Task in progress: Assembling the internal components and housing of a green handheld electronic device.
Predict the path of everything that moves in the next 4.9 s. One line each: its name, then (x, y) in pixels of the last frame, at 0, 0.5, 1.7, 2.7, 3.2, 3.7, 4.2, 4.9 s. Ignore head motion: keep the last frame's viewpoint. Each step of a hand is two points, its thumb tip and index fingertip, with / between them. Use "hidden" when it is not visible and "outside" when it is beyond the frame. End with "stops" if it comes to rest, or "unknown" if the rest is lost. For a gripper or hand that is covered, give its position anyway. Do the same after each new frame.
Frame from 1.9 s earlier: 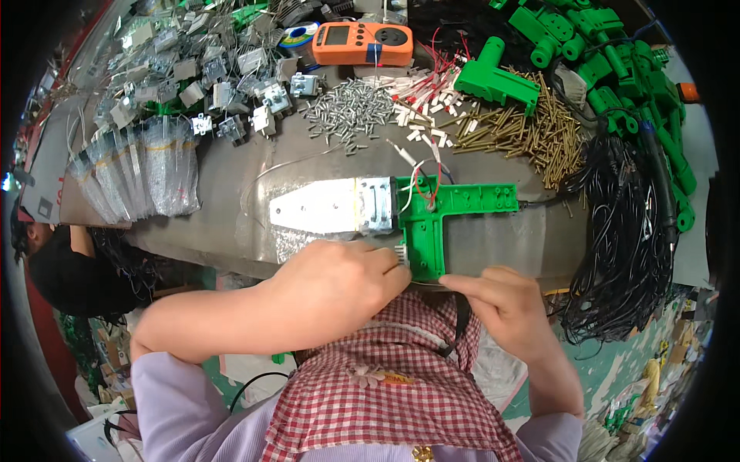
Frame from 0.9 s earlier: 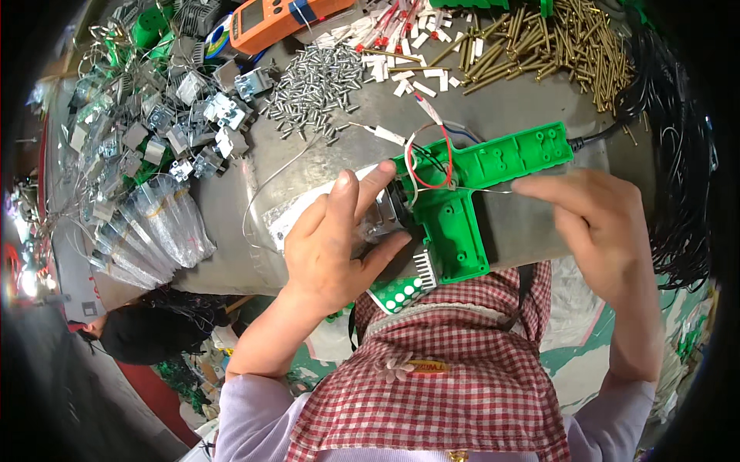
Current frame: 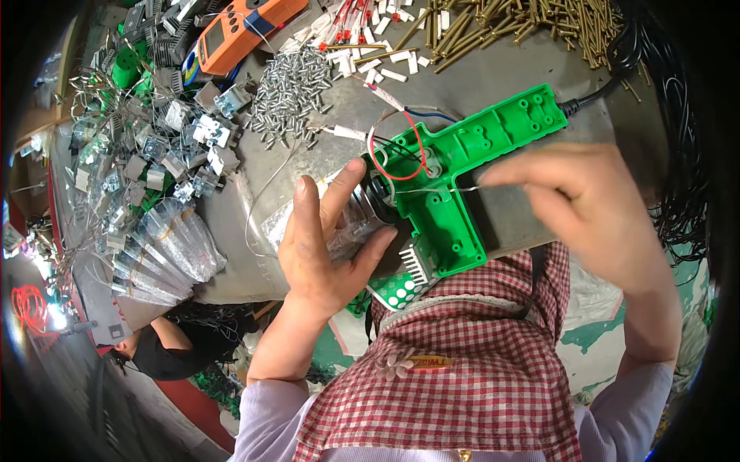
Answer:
green housing half with metal heating plate and wires: (430, 179) (416, 178) (432, 175) (421, 156) (411, 146) (417, 143) (414, 166) (412, 164)
small metal thermostat with thin lead: hidden hidden (519, 261) (489, 250) (481, 234) (453, 222) (443, 216) hidden
thin silver solder wire: (259, 194) (259, 194) (259, 194) (259, 194) (259, 194) (259, 194) (281, 217) (336, 271)
left hand: (387, 225)/(296, 167) (391, 227)/(307, 161) (444, 281)/(454, 212) (448, 254)/(452, 182) (444, 247)/(448, 189) (447, 246)/(436, 161) (435, 261)/(358, 164) (285, 299)/(278, 297)
right hand: (537, 187)/(500, 175) (455, 216)/(422, 185) (532, 271)/(535, 248) (529, 245)/(497, 221) (509, 236)/(482, 208) (464, 215)/(450, 167) (461, 211)/(454, 183) (356, 327)/(312, 290)

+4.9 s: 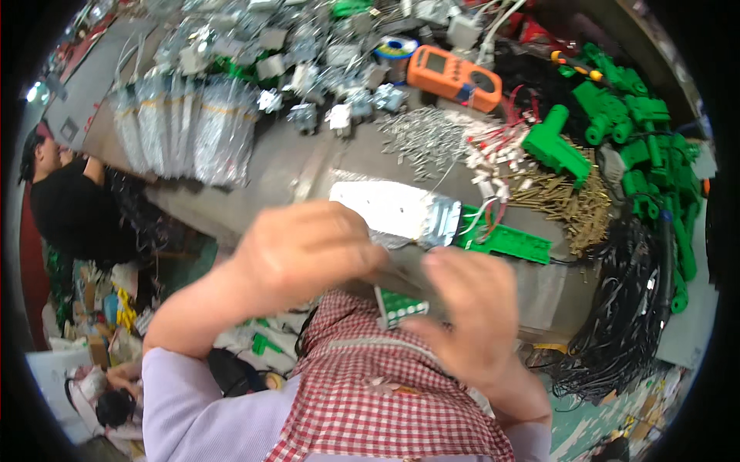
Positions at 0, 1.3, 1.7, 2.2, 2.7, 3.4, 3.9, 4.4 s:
black and yellow soldering iron: (569, 62) (583, 148) (570, 146) (572, 144) (566, 147) (556, 146) (573, 144) (549, 125)
thin silver solder wire: (399, 268) (481, 162) (476, 162) (477, 164) (476, 179) (470, 186) (448, 173) (457, 171)
left hand: (355, 261)/(360, 255) (463, 155)/(469, 147) (458, 155)/(469, 144) (462, 157)/(466, 150) (462, 170)/(469, 161) (458, 178)/(468, 170) (433, 167)/(441, 157) (438, 167)/(443, 157)
right hand: (409, 311)/(426, 265) (616, 138)/(605, 136) (606, 134)/(593, 135) (610, 133)/(596, 133) (602, 129)/(591, 129) (593, 128)/(581, 129) (608, 126)/(597, 123) (580, 102)/(566, 102)

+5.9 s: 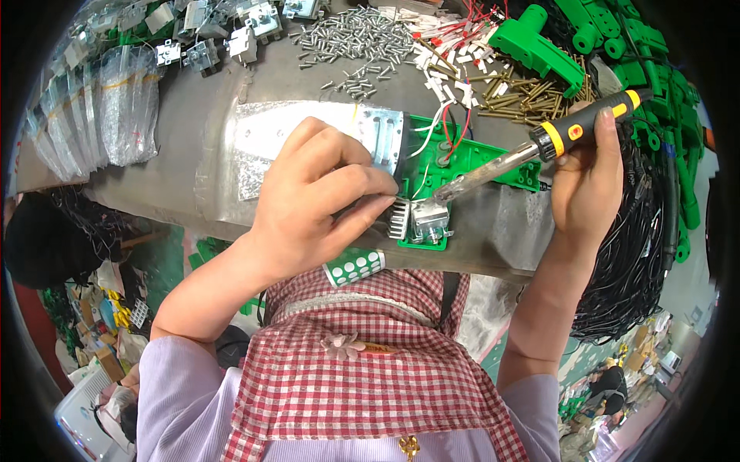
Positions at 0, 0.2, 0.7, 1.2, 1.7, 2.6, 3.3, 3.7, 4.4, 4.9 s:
black and yellow soldering iron: (552, 139) (551, 137) (551, 133) (547, 136) (548, 133) (547, 138) (570, 150) (560, 151) stops
thin silver solder wire: (405, 199) (407, 201) (378, 202) (337, 208) (347, 230) (372, 242) (375, 244) hidden hidden hidden
left hand: (376, 199)/(386, 187) (379, 203)/(392, 188) (374, 181)/(361, 167) (406, 110)/(416, 93) (413, 176)/(427, 163) (409, 183)/(420, 164) (406, 187)/(421, 168) stops

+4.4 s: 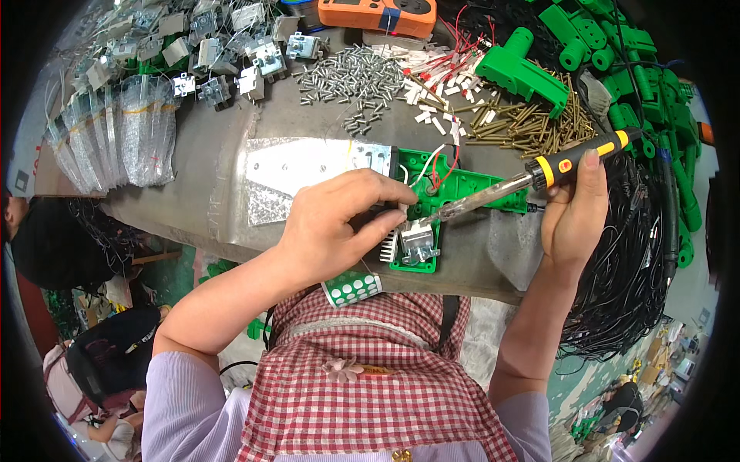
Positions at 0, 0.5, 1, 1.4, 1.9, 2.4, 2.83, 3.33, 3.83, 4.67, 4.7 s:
black and yellow soldering iron: (545, 171) (544, 171) (544, 171) (545, 173) (545, 172) (542, 171) (536, 168) (530, 169) stops
thin silver solder wire: hidden hidden hidden hidden hidden hidden hidden (358, 226) (373, 255) (393, 224) (396, 221)
left hand: (395, 215)/(406, 196) (394, 216)/(405, 198) (394, 216)/(405, 198) (390, 213)/(397, 172) (426, 148)/(410, 78) (420, 148)/(415, 88) (425, 150)/(420, 89) (432, 106)/(428, 90) (423, 175)/(437, 172) (450, 149)/(459, 131) (451, 146)/(459, 130)

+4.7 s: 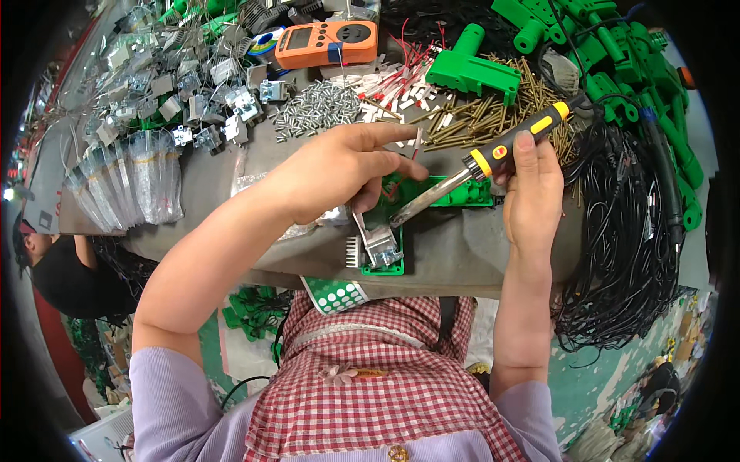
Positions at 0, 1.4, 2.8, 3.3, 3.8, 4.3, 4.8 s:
black and yellow soldering iron: (481, 163) (489, 170) (551, 91) outside outside stops
thin silver solder wire: (362, 232) (350, 274) hidden hidden hidden hidden hidden
left hand: (397, 157)/(412, 140) (369, 226)/(378, 209) (376, 227)/(379, 208) (375, 239)/(377, 221) (366, 235)/(374, 218) (364, 237)/(372, 223) (370, 233)/(376, 218)
right hand: (525, 133)/(506, 141) (546, 141)/(524, 146) (607, 101)/(587, 89) outside (440, 230)/(437, 211) (427, 180)/(427, 156) (394, 159)/(395, 150)

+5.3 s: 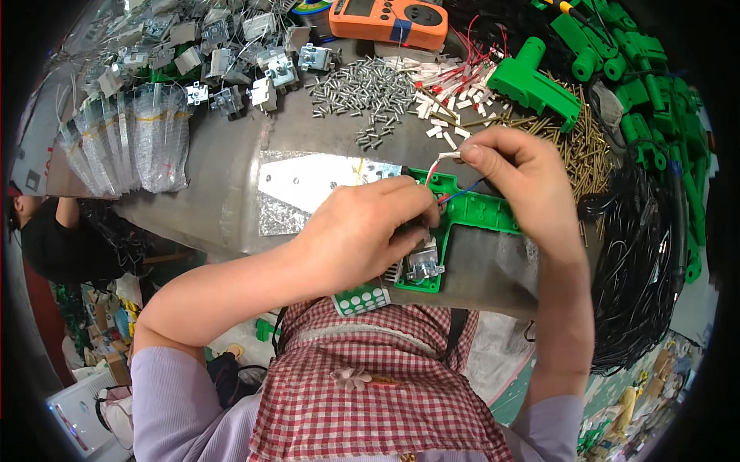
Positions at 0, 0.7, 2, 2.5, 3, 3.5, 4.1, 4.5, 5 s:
thin silver solder wire: hidden (381, 283) (408, 249) hidden hidden hidden hidden hidden (360, 275)
left hand: (416, 236)/(424, 221) (411, 233)/(423, 216) (442, 199)/(443, 177) (436, 195)/(437, 182) (431, 195)/(441, 173) (407, 229)/(435, 209) (404, 225)/(410, 214) stops
right hand: (464, 153)/(464, 155) (461, 173)/(464, 177) (473, 193)/(472, 183) (478, 187)/(480, 182) (458, 194)/(460, 189) (486, 194)/(495, 153) (408, 280)/(433, 234) stops

